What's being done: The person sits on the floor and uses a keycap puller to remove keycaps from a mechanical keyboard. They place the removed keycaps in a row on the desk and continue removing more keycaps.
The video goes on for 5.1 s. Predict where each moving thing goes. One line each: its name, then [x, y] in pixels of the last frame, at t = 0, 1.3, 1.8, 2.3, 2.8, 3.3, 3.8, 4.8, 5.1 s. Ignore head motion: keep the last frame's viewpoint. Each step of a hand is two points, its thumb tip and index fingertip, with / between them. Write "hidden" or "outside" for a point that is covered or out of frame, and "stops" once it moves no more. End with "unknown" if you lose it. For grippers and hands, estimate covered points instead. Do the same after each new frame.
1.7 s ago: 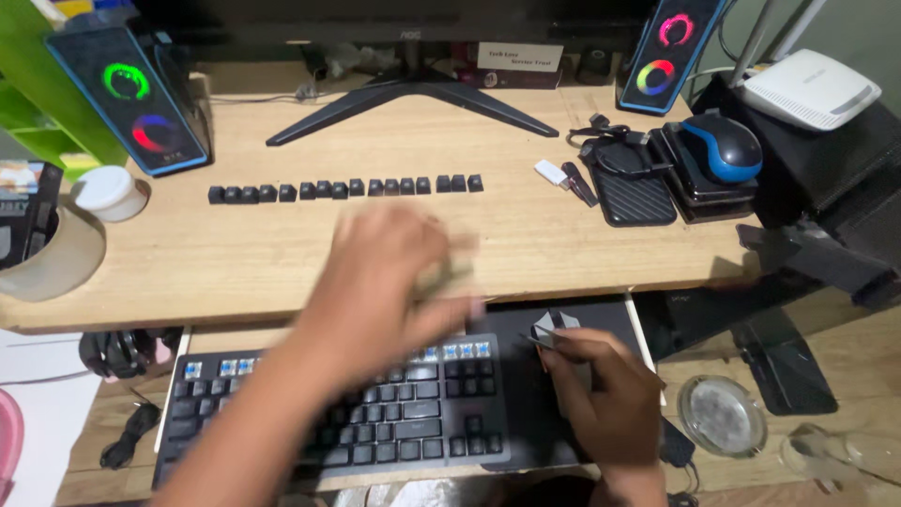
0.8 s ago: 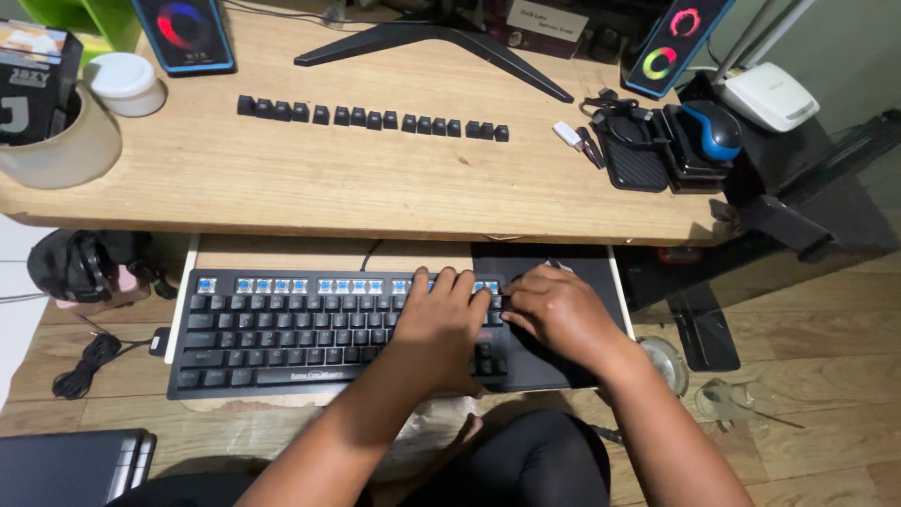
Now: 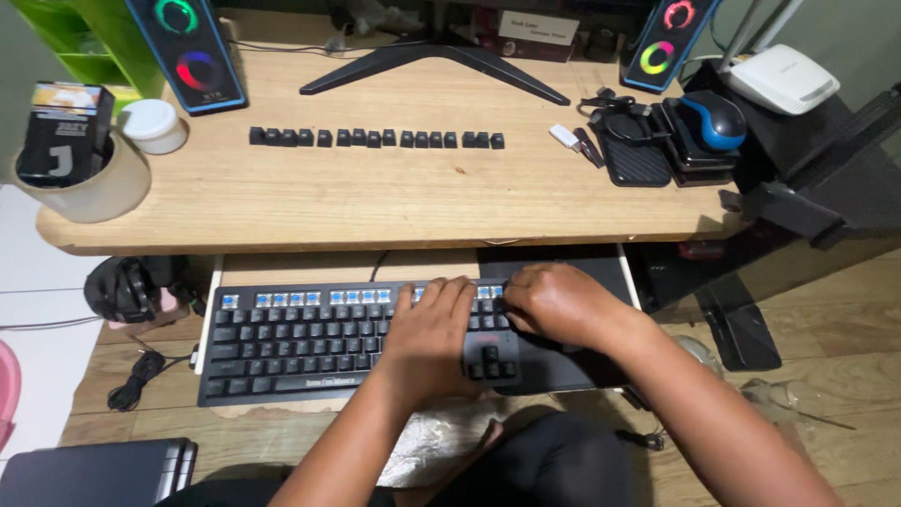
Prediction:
keycap puller: hidden [570, 247] [589, 271] [586, 275] [585, 275] hidden hidden hidden hidden
black keycap: hidden [495, 236] [499, 152] [496, 152] [493, 149] [502, 156] stops
black keycap: [487, 306] [487, 306] [487, 306] [487, 306] [487, 306] [487, 306] [487, 306] [481, 295] [472, 328]
left hand: [479, 397]/[471, 280] [506, 245]/[505, 229] [513, 164]/[492, 153] [513, 163]/[487, 152] [514, 153]/[484, 149] [436, 408]/[429, 284] [416, 405]/[412, 284] [413, 401]/[403, 282] [449, 385]/[428, 282]
right hand: [513, 322]/[516, 304] [576, 262]/[580, 257] [591, 283]/[599, 283] [593, 288]/[601, 288] [592, 286]/[598, 282] [512, 312]/[516, 299] [500, 323]/[502, 310] [502, 316]/[507, 304] [491, 338]/[506, 327]

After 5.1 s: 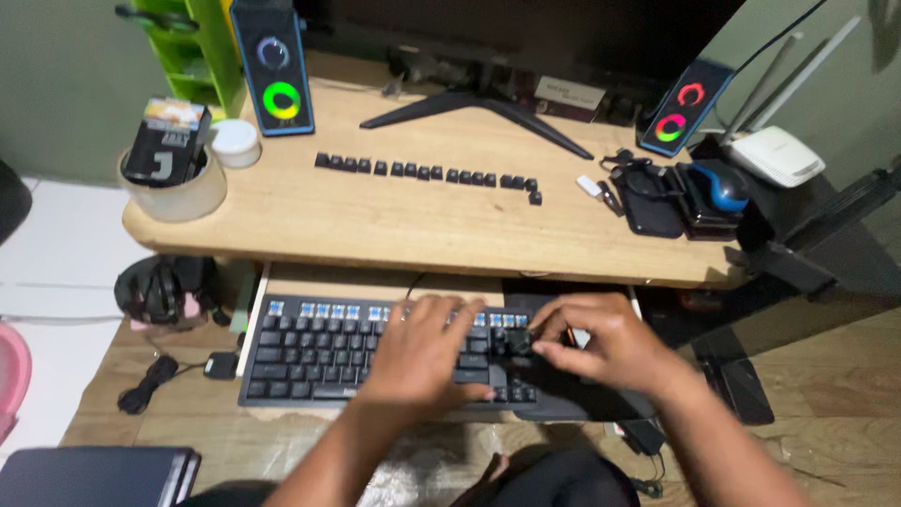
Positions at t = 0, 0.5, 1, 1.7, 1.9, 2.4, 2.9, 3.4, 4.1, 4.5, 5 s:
keycap puller: hidden [537, 330] [591, 312] [626, 322] [625, 324] [629, 321] hidden hidden hidden hidden [538, 330]
black keycap: [518, 342] [531, 334] [562, 310] [518, 212] [517, 202] [522, 194] stops
black keycap: [504, 332] [504, 332] [504, 332] [504, 332] [504, 332] [504, 332] [504, 332] [504, 332] [508, 316] [524, 325] [530, 330]
left hand: [491, 395]/[479, 299] [534, 341]/[542, 320] [574, 320]/[572, 293] [521, 221]/[510, 214] [521, 209]/[509, 208] [528, 198]/[516, 197] [478, 412]/[472, 295] [440, 416]/[444, 304] [441, 417]/[441, 307] [511, 376]/[504, 309] [542, 339]/[543, 317]
right hand: [537, 352]/[551, 343] [544, 338]/[552, 332] [581, 324]/[588, 334] [615, 331]/[621, 340] [616, 331]/[620, 340] [617, 328]/[622, 338] [542, 343]/[544, 335] [524, 342]/[519, 332] [527, 335]/[535, 323] [541, 337]/[548, 330] [543, 342]/[548, 338]

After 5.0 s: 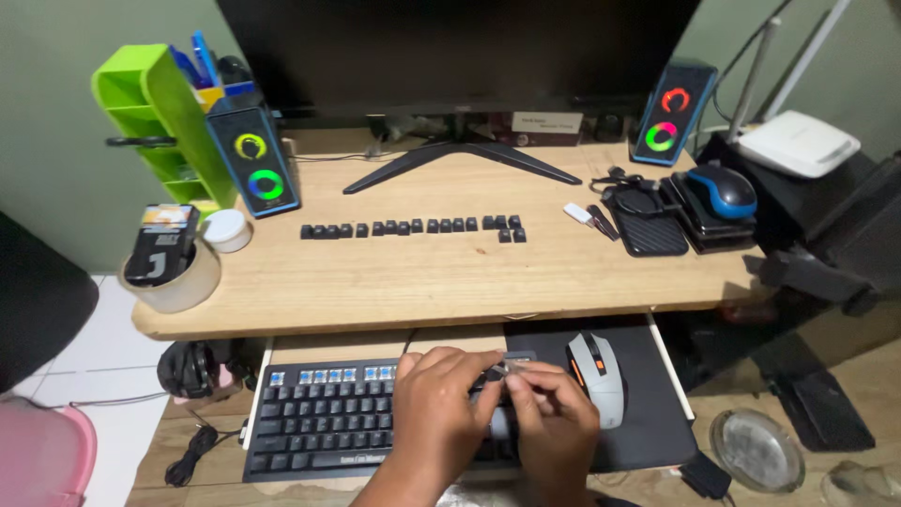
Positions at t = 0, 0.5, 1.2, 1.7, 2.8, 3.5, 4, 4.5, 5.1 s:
keycap puller: [508, 370] [573, 357] [565, 237] [512, 208] hidden hidden hidden hidden [507, 403]
black keycap: [494, 373] [468, 241] [475, 229] [472, 226] [478, 232] stops
black keycap: [517, 390] [517, 390] [517, 390] [517, 390] [517, 390] hidden hidden [522, 370] [515, 356]
left hand: [498, 385]/[497, 361] [487, 251]/[466, 238] [477, 236]/[464, 234] [473, 235]/[464, 230] [465, 478]/[466, 358] [465, 477]/[462, 356] [468, 475]/[448, 354] [462, 476]/[445, 355] [500, 415]/[507, 386]
right hand: [514, 382]/[520, 377] [573, 366]/[580, 368] [572, 246]/[568, 258] [515, 210]/[525, 222] [523, 404]/[531, 393] [539, 402]/[532, 394] [526, 405]/[527, 394] [538, 393]/[546, 375] [516, 411]/[526, 404]

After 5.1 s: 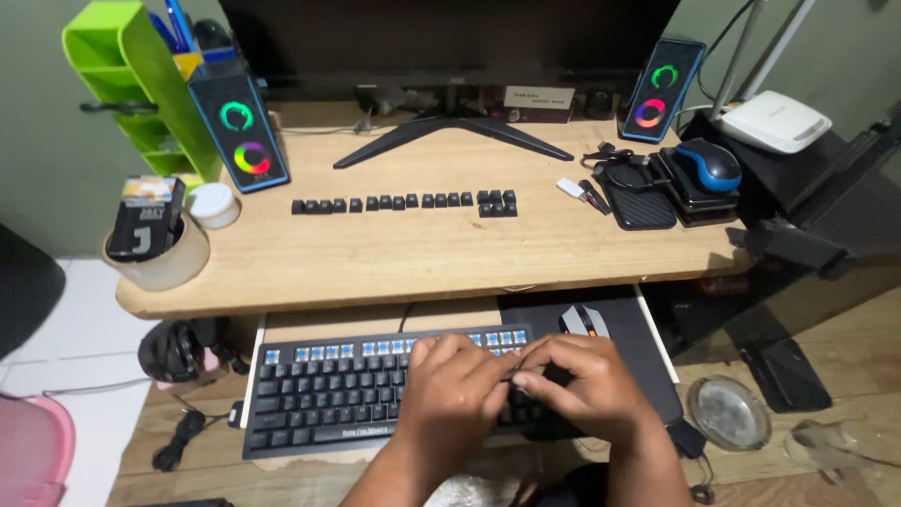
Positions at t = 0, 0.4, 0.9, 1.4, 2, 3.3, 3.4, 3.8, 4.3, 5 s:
keycap puller: [512, 373] [543, 323] [604, 323] [614, 317] [583, 315] hidden hidden hidden [496, 381] [544, 335]
black keycap: [520, 329] [514, 322] [500, 239] [499, 225] [507, 223] stops
black keycap: [504, 369] [504, 369] [504, 369] [504, 369] [504, 369] [504, 369] [504, 369] [511, 348] [489, 387] [483, 303]
left hand: [507, 383]/[515, 355] [525, 332]/[523, 307] [518, 250]/[495, 237] [513, 231]/[491, 229] [522, 230]/[497, 227] [433, 454]/[428, 336] [433, 453]/[426, 336] [433, 450]/[412, 336] [490, 406]/[483, 374] [493, 315]/[490, 295]
right hand: [521, 380]/[531, 374] [539, 334]/[553, 337] [596, 330]/[606, 337] [610, 333]/[616, 338] [583, 330]/[592, 328] [518, 385]/[521, 372] [516, 385]/[520, 373] [516, 371]/[524, 358] [504, 396]/[516, 385] [554, 350]/[556, 347]

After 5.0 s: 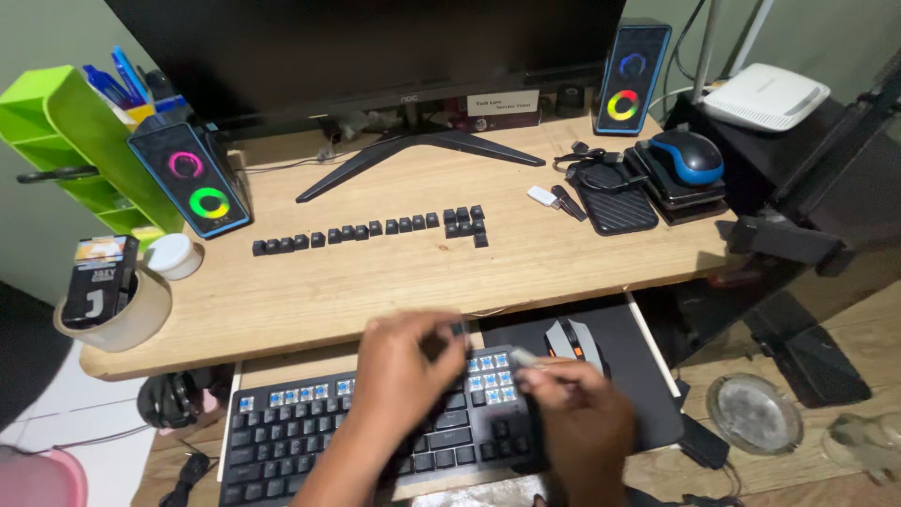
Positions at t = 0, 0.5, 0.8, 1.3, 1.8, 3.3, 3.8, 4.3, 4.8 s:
keycap puller: [524, 358] [569, 351] [569, 352] [568, 347] hidden hidden [486, 396] [548, 348] [575, 355]
black keycap: [456, 330] [456, 255] [463, 242] [467, 237] [476, 240] stops
black keycap: [479, 399] [479, 399] [479, 399] [479, 399] [479, 399] [491, 387] [470, 407] [447, 274] [454, 245]
left hand: [464, 343]/[461, 322] [458, 262]/[448, 256] [466, 247]/[452, 245] [468, 242]/[454, 239] [456, 354]/[440, 314] [416, 492]/[391, 361] [464, 429]/[459, 406] [457, 284]/[445, 273] [460, 254]/[448, 251]
right hand: [534, 374]/[537, 370] [572, 366]/[580, 366] [574, 365]/[578, 366] [571, 363]/[574, 362] [512, 390]/[520, 376] [496, 413]/[518, 406] [487, 414]/[496, 404] [546, 367]/[556, 370] [566, 373]/[580, 371]

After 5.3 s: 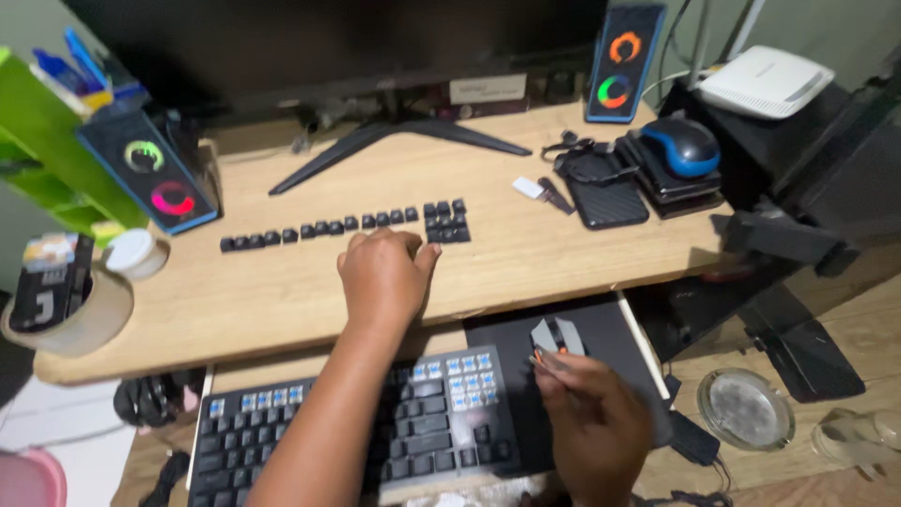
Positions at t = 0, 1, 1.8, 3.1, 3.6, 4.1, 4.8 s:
left hand: [437, 250]/[420, 248] [406, 492]/[381, 363] [435, 480]/[432, 374] [416, 496]/[386, 377] [423, 498]/[383, 384] [421, 498]/[381, 386] [420, 496]/[382, 377]
right hand: [544, 379]/[554, 372] [458, 402]/[466, 387] [460, 399]/[471, 386] [438, 399]/[428, 388] [450, 401]/[432, 398] [454, 402]/[436, 396] [451, 402]/[443, 388]

